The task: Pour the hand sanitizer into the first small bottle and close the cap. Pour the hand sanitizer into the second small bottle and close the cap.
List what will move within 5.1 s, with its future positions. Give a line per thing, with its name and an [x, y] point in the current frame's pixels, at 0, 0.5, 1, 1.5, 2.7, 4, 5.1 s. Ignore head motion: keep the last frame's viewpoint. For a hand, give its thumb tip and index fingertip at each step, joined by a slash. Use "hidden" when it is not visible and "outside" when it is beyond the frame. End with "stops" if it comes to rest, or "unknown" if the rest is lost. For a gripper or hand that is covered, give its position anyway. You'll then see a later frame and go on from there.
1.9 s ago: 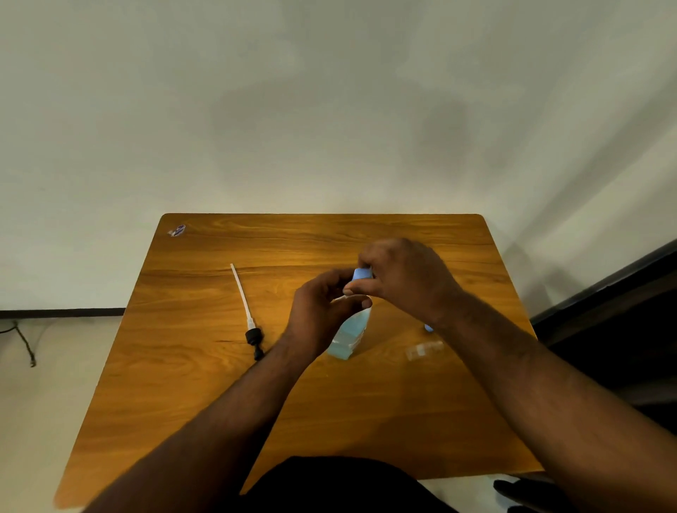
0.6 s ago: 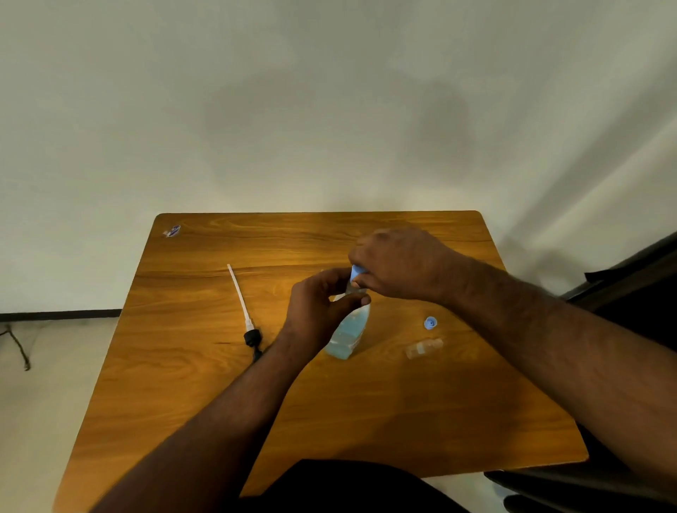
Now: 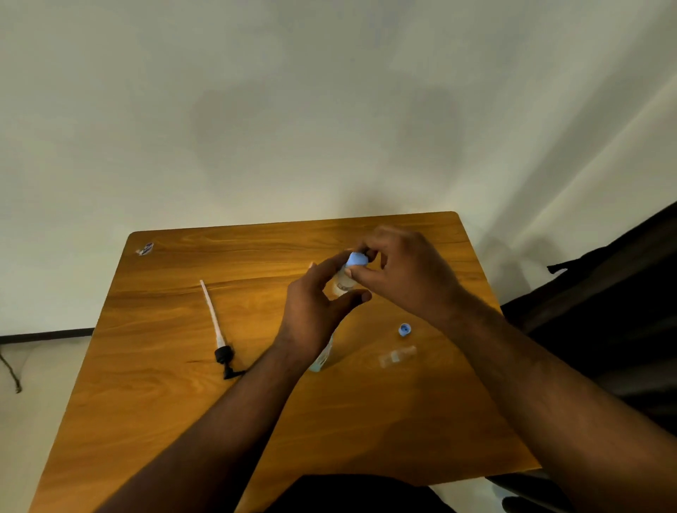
large clear bottle of blue sanitizer: [320, 354] [320, 354] [320, 354] [320, 354] [304, 282] [325, 201] [330, 197]
small clear bottle with blue cap: [348, 276] [461, 292] [459, 311] hidden [411, 334] stops
small clear bottle: [398, 356] [398, 356] [399, 351] [398, 322] [271, 317] [282, 285] [288, 284]
left hand: [368, 293]/[356, 247] [420, 331]/[407, 291] [414, 346]/[397, 307] [416, 327]/[403, 310] [270, 331]/[258, 287] [284, 298]/[266, 243] [288, 296]/[273, 244]
right hand: [348, 266]/[353, 253] [446, 296]/[446, 290] [444, 321]/[442, 306] [414, 324]/[409, 298] [288, 309]/[286, 255] [328, 234]/[285, 197] [330, 228]/[286, 193]

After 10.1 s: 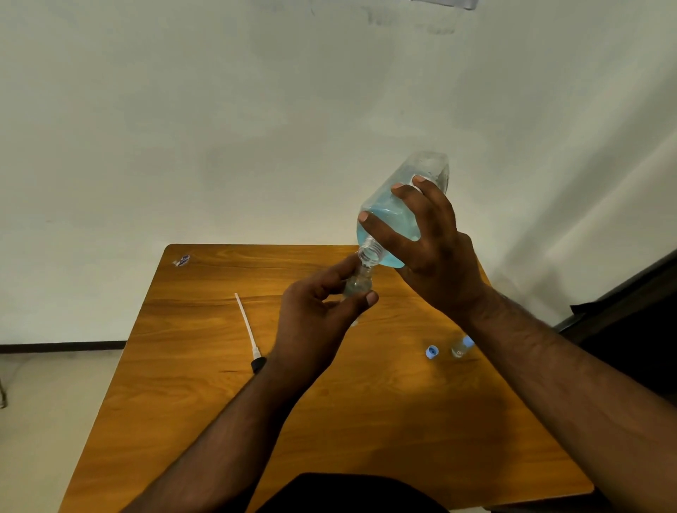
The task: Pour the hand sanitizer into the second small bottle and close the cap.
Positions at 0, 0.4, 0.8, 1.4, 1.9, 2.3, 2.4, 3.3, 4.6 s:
large clear bottle of blue sanitizer: [401, 209] [403, 213] [406, 216] [408, 226] [420, 314] [438, 365] [443, 365] stops
small clear bottle: [358, 287] [360, 287] [363, 288] [368, 289] [406, 313] [443, 330] [449, 328] [442, 319] [425, 308]
small blue cap: [432, 352] [432, 352] [432, 352] [432, 352] hidden hidden hidden hidden [454, 291]
left hand: [371, 294]/[359, 249] [375, 293]/[360, 250] [377, 294]/[363, 250] [382, 296]/[369, 251] [419, 323]/[408, 295] [452, 343]/[446, 318] [460, 339]/[453, 316] [453, 327]/[442, 309] [433, 315]/[429, 288]
right hand: [398, 237]/[372, 204] [400, 243]/[375, 207] [403, 243]/[379, 206] [402, 250]/[388, 210] [402, 327]/[427, 269] [441, 390]/[444, 322] [449, 392]/[446, 327] [447, 335]/[425, 326] [445, 302]/[430, 280]

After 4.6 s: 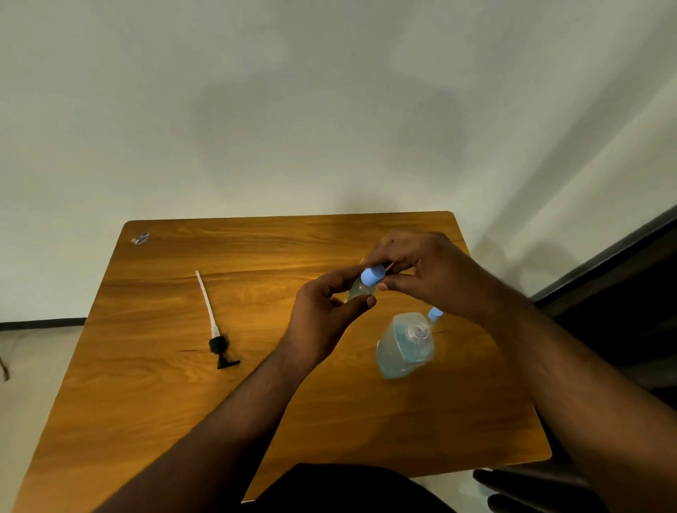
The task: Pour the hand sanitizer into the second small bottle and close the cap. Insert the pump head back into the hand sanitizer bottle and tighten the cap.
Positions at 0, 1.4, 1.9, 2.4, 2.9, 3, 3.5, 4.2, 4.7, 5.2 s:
large clear bottle of blue sanitizer: [405, 345] [405, 345] [405, 345] [405, 345] [402, 342] [400, 341] [320, 341] [238, 367] stops
black pump head with white tube: [217, 337] [217, 337] [217, 337] [217, 337] [217, 337] [217, 337] [217, 337] [215, 334] [222, 280] [187, 248]
small clear bottle: [362, 290] [285, 294] [408, 266] [441, 294] [442, 309] [441, 309] hidden hidden hidden [359, 333]
small blue cap: [371, 276] [307, 281] [418, 257] [439, 289] [441, 304] [440, 304] hidden hidden hidden [362, 327]
left hand: [370, 297]/[366, 267] [338, 301]/[313, 235] [404, 286]/[388, 213] [428, 372]/[391, 298] [425, 367]/[398, 313] [421, 366]/[395, 314] [339, 364]/[313, 315] [237, 393]/[212, 339] stops
right hand: [377, 284]/[360, 261] [332, 284]/[329, 273] [403, 266]/[409, 259] [418, 300]/[416, 291] [421, 317]/[419, 309] [422, 321]/[416, 307] [354, 317]/[342, 299] [223, 355]/[206, 341] [216, 290]/[208, 263] [148, 264]/[144, 224]

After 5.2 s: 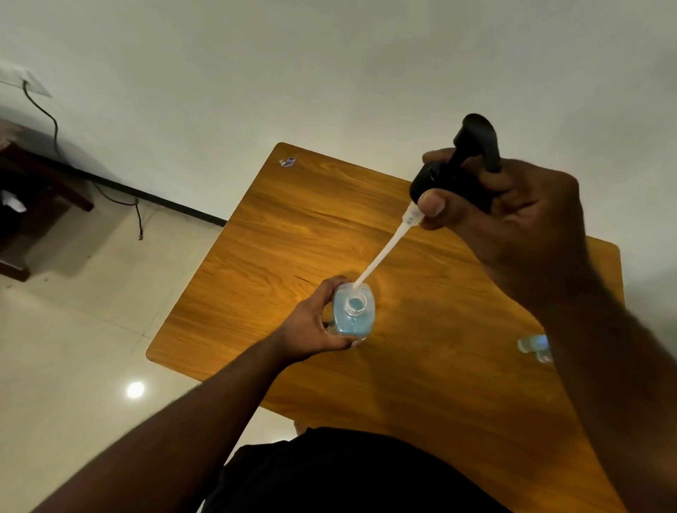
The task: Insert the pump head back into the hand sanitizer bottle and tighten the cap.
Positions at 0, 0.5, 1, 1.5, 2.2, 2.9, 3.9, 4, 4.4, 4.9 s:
black pump head with white tube: [434, 188] [429, 219] [360, 284] [360, 296] [356, 296] [360, 295] [364, 293] [362, 292] [365, 292] [367, 289]
left hand: [358, 342]/[353, 281] [358, 341]/[351, 280] [358, 340]/[351, 278] [358, 342]/[350, 281] [353, 340]/[348, 281] [355, 342]/[349, 283] [356, 345]/[357, 282] [355, 344]/[355, 284] [362, 340]/[355, 280] [374, 338]/[347, 278]
right hand: [425, 193]/[434, 149] [420, 225]/[426, 192] [357, 300]/[353, 270] [354, 315]/[357, 296] [339, 319]/[358, 286] [335, 312]/[365, 294] [345, 313]/[363, 292] [338, 306]/[363, 297] [340, 292]/[361, 296] [335, 303]/[373, 273]

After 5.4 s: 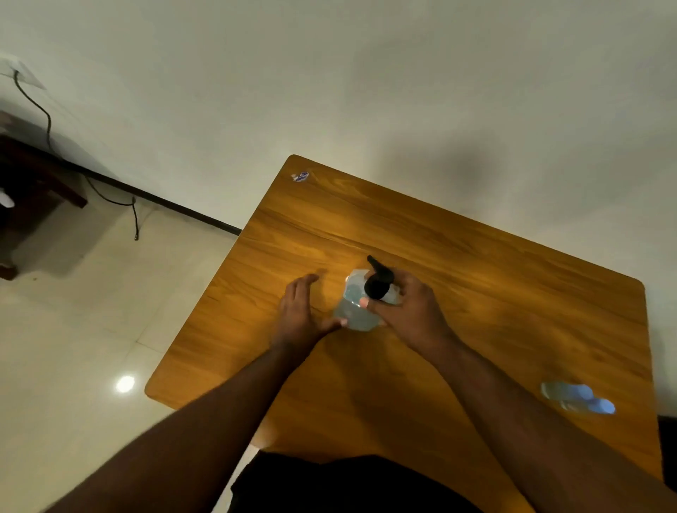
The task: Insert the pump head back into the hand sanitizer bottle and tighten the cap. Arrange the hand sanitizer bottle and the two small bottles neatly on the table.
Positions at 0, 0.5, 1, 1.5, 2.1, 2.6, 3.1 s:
large clear bottle of blue sanitizer: [363, 303] [337, 185] [334, 177] [324, 177] stops
black pump head with white tube: [378, 280] [341, 139] [337, 123] [334, 123] hidden hidden hidden
small clear bottle with blue cap: [587, 405] [587, 405] [587, 405] [587, 405] [587, 405] [591, 398] [632, 304]
small clear bottle: [564, 391] [564, 391] [564, 391] [564, 391] [564, 391] [570, 377] [589, 294]
small blue cap: [583, 392] [583, 392] [583, 392] [583, 392] [583, 392] [587, 376] [607, 291]
left hand: [351, 322]/[315, 276] [310, 236]/[286, 206] [312, 237]/[290, 195] [370, 278]/[375, 256] [555, 406]/[557, 353] [578, 390]/[574, 376] [595, 304]/[592, 289]
right hand: [360, 299]/[368, 272] [328, 158]/[335, 138] [325, 144]/[333, 125] [422, 255]/[419, 243] [643, 411]/[624, 370] [587, 403]/[584, 385] [630, 304]/[632, 294]

